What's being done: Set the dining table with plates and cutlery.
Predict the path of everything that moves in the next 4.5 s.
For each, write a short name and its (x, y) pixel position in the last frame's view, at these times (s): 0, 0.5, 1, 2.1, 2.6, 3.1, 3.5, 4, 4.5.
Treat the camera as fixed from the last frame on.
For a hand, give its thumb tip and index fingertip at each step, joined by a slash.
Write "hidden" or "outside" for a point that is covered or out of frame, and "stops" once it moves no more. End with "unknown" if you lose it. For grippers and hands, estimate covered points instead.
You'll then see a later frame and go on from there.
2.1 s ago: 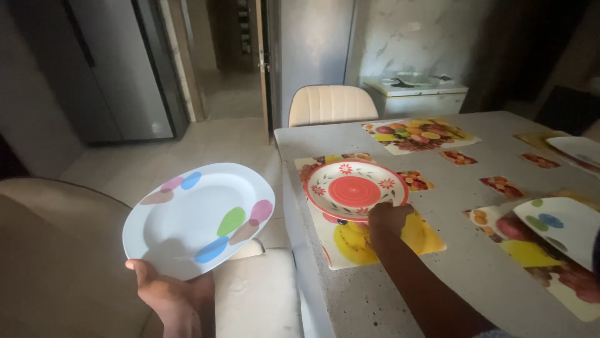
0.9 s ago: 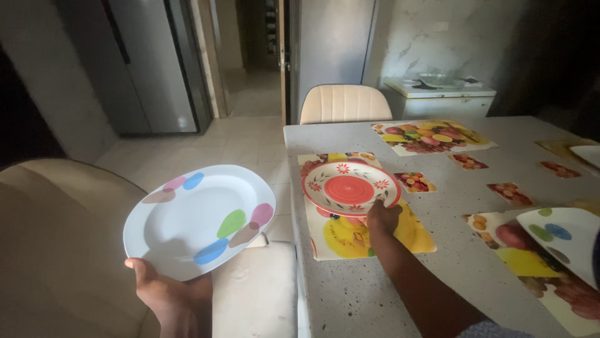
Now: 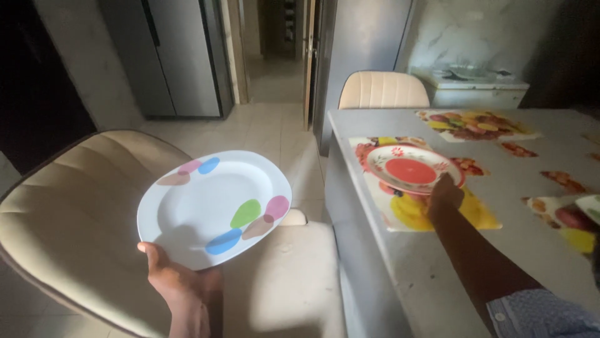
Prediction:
white plate with colored spots: (215, 208) (196, 206) (190, 177) (150, 120) (190, 107) (211, 51) (236, 44) (265, 47) (321, 45)
red floral plate: (412, 170) (435, 149) stops
left hand: (140, 246)/(171, 218) (97, 236)/(141, 207) (76, 172)/(130, 162) (106, 97)/(119, 109) (163, 86)/(176, 96) (198, 46)/(208, 54) (218, 30)/(228, 40) (256, 32)/(264, 43) (313, 33)/(319, 42)
right hand: (433, 186)/(442, 188) (434, 184)/(437, 183) (255, 136)/(238, 154) (174, 100)/(198, 116) (201, 95)/(223, 113) (209, 34)/(226, 35) (246, 32)/(258, 44) (272, 37)/(282, 47) (329, 35)/(336, 44)

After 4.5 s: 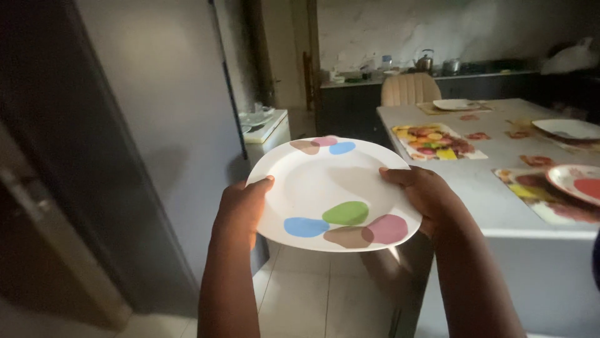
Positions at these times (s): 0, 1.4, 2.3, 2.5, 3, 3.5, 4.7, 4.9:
white plate with colored spots: (335, 193) (325, 128) (365, 90) (378, 89) (400, 86) (433, 87) (469, 131) (469, 133)
left hand: (271, 181)/(266, 188) (289, 115)/(288, 121) (337, 87)/(336, 94) (351, 84)/(354, 89) (383, 77)/(385, 83) (425, 83)/(426, 91) (462, 133)/(460, 138) (464, 136)/(462, 141)
right hand: (386, 170)/(381, 177) (352, 113)/(357, 120) (386, 74)/(387, 81) (401, 75)/(403, 80) (422, 83)/(426, 90) (452, 90)/(461, 99) (500, 150)/(524, 157) (498, 151)/(519, 158)

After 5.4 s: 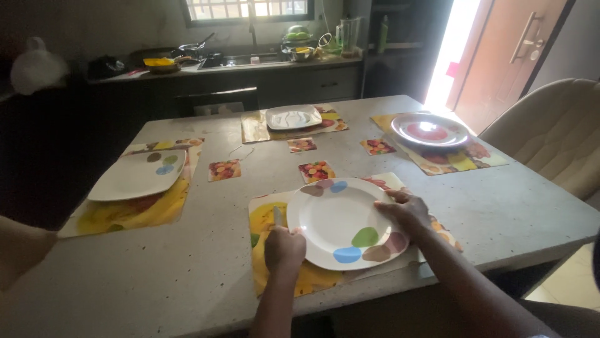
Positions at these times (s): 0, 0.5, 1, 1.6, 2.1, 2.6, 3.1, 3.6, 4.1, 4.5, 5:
white plate with colored spots: (348, 223) (339, 221) (332, 216) (342, 233) (346, 244) (314, 281) (314, 281) hidden hidden hidden hidden
left hand: (297, 230)/(294, 239) (287, 225)/(279, 231) (287, 227)/(274, 228) (284, 234)/(276, 223) (301, 230)/(285, 214) (306, 252)/(282, 225) outside unknown
right hand: (378, 203)/(387, 193) (368, 203)/(379, 193) (367, 200)/(377, 193) (386, 212)/(391, 205) (423, 261)/(437, 250) outside unknown

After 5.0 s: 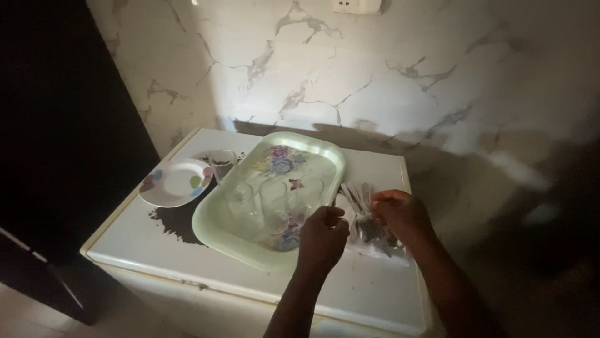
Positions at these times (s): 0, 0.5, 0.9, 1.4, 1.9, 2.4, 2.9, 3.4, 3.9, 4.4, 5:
metal fork: hidden hidden (382, 227) (389, 180) (385, 136) (385, 136) (370, 146) (354, 158) (334, 151) (354, 144) (356, 163)
metal fork: hidden hidden hidden hidden hidden hidden hidden (374, 186) (371, 136) (367, 137) (356, 146)
left hand: (342, 221)/(340, 215) (364, 220)/(360, 213) (376, 205)/(370, 193) (385, 195)/(383, 160) (395, 135)/(395, 144) (391, 133)/(400, 140) (373, 143)/(384, 147) (358, 154)/(370, 161) (343, 148)/(353, 153) (365, 143)/(364, 147) (355, 147)/(363, 154)
right hand: (375, 203)/(372, 200) (375, 224)/(383, 221) (380, 226)/(390, 231) (410, 160)/(410, 162) (437, 72)/(421, 86) (372, 168)/(370, 171) (381, 178)/(371, 184) (377, 176)/(373, 178) (376, 127)/(369, 129) (394, 125)/(381, 127) (373, 178)/(363, 182)

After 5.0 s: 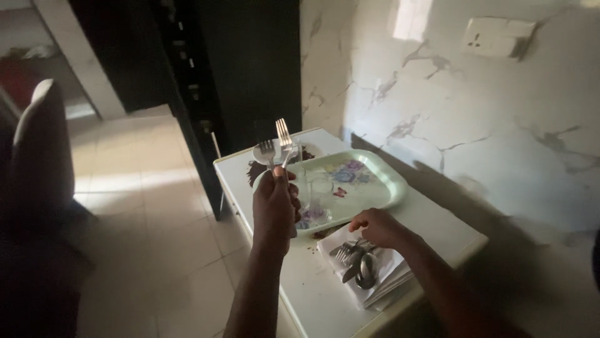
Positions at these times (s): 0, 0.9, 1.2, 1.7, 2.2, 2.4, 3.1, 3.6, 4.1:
metal fork: (273, 182) (286, 187) (287, 188) (314, 184) (274, 190) (274, 195) (269, 204) (266, 207) (262, 206)
metal fork: (283, 169) (293, 184) (297, 186) (321, 184) (285, 189) (283, 194) (279, 205) (276, 206) (273, 206)
metal fork: hidden (368, 217) (374, 184) (339, 182) (291, 181) (290, 187) (287, 196) (284, 198) (280, 198)
left hand: (276, 167)/(293, 180) (292, 183)/(305, 192) (297, 186)/(308, 188) (328, 188)/(332, 194) (284, 189)/(292, 201) (283, 194)/(290, 206) (279, 202)/(286, 214) (277, 204)/(284, 217) (274, 204)/(283, 215)
right hand: (366, 233)/(354, 231) (360, 216)/(359, 213) (378, 180)/(372, 180) (346, 177)/(342, 176) (398, 192)/(398, 199) (393, 223)/(391, 220) (377, 261)/(367, 245) (370, 256)/(361, 246) (371, 249)/(366, 247)

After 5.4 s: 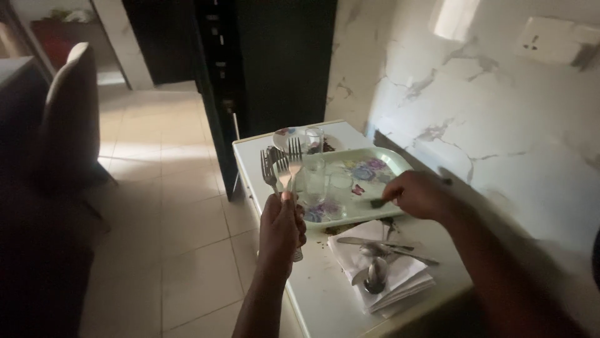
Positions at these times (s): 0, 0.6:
metal fork: (276, 194) (177, 157)
metal fork: (286, 198) (186, 156)
metal fork: (293, 187) (192, 148)
metal fork: (401, 194) (220, 141)
left hand: (286, 192)/(296, 203) (191, 155)/(202, 160)
right hand: (392, 201)/(384, 200) (219, 127)/(218, 126)

